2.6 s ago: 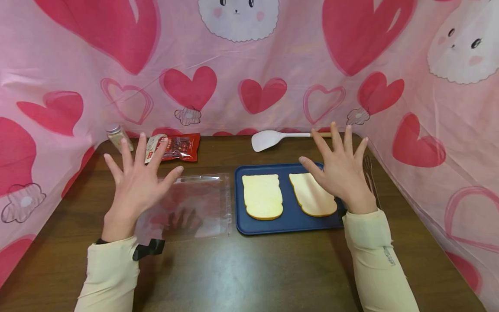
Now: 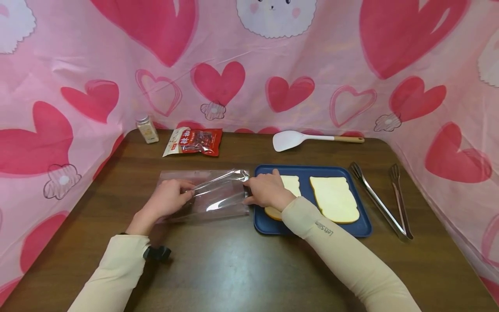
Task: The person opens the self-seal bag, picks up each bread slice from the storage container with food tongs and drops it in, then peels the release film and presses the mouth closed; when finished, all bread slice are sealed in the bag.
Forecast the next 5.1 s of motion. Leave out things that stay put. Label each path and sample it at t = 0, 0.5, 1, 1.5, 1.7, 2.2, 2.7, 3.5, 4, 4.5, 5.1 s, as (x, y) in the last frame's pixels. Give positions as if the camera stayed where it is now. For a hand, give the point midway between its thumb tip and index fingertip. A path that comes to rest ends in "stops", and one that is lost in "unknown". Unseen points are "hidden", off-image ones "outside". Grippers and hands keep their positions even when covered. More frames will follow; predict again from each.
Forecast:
left hand: (193, 192) (186, 181) (190, 186) (196, 200) (196, 200) (199, 201) (197, 200) (192, 184) (189, 182) (193, 186) (189, 180)

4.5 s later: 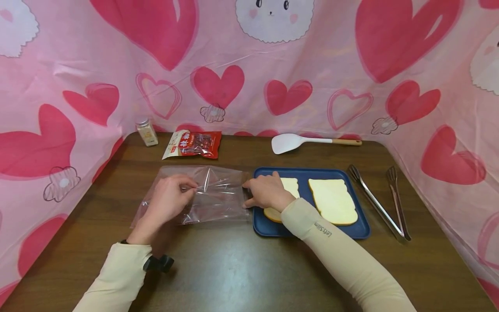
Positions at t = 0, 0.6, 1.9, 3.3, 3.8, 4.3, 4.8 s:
metal food tongs: (388, 204) (388, 204) (388, 207) (329, 210) (302, 236) (303, 237) (300, 232)
right hand: (242, 199) (242, 198) (384, 185) (336, 213) (303, 238) (305, 241) (305, 236)

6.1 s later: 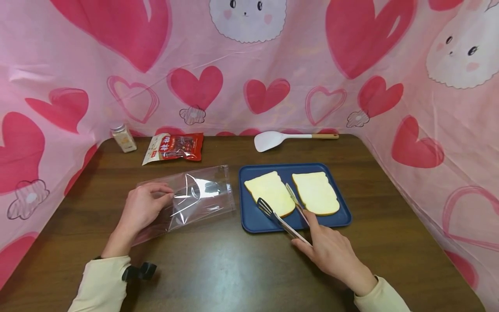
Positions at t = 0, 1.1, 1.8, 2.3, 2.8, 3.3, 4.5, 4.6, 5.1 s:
metal food tongs: (296, 225) (294, 226) (295, 224) (288, 207) (281, 202) (274, 198) (271, 192) (272, 192) (264, 191)
slice of white bread: (270, 194) (270, 195) (266, 192) (250, 183) (242, 189) (235, 191) (229, 193) (229, 194) (222, 196)
right hand: (298, 230) (297, 232) (301, 234) (296, 215) (290, 209) (283, 205) (279, 194) (278, 194) (272, 194)

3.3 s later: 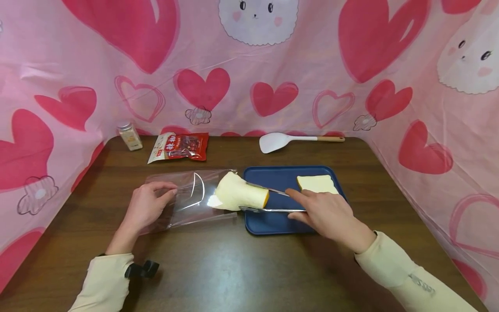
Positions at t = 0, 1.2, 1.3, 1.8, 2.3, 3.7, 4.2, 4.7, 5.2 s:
metal food tongs: (280, 201) (277, 194) (277, 194) (270, 194) (264, 194) (254, 196) (249, 197) (240, 197) (237, 195)
slice of white bread: (240, 192) (234, 195) (234, 196) (227, 197) (221, 198) (211, 199) (205, 201) (196, 202) (193, 200)
left hand: (174, 190) (173, 188) (173, 188) (175, 188) (178, 188) (178, 185) (183, 187) stops
right hand: (288, 208) (284, 197) (284, 197) (278, 196) (272, 197) (258, 199) (255, 200) (245, 200) (244, 197)

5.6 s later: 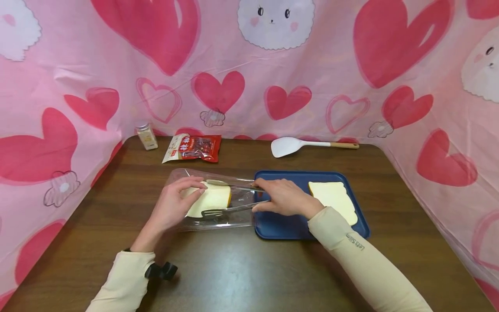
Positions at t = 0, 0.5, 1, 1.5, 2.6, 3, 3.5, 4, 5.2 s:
metal food tongs: (243, 198) (240, 198) (239, 198) (238, 198) (234, 199) (232, 200) (231, 200) (235, 203) (271, 200)
left hand: (203, 190) (202, 189) (204, 190) (205, 191) (204, 192) (203, 192) (200, 190) (198, 190) (190, 186)
right hand: (251, 201) (248, 200) (248, 199) (247, 201) (244, 201) (240, 201) (241, 201) (247, 200) (280, 203)

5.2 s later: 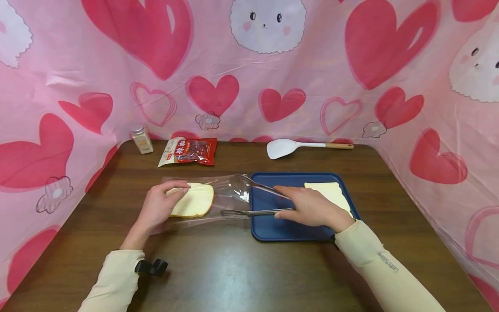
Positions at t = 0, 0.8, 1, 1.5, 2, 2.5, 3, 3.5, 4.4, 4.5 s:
metal food tongs: (267, 201) (346, 222) (355, 230) (354, 239) (351, 238) (347, 238) (342, 233) (322, 222) (295, 216) (293, 216)
slice of white bread: (328, 201) (328, 201) (328, 201) (328, 201) (328, 204) (322, 199) (314, 196) (285, 193) (254, 202) (252, 203)
right hand: (276, 204) (351, 224) (359, 233) (359, 245) (357, 247) (354, 250) (351, 245) (333, 235) (307, 224) (307, 223)

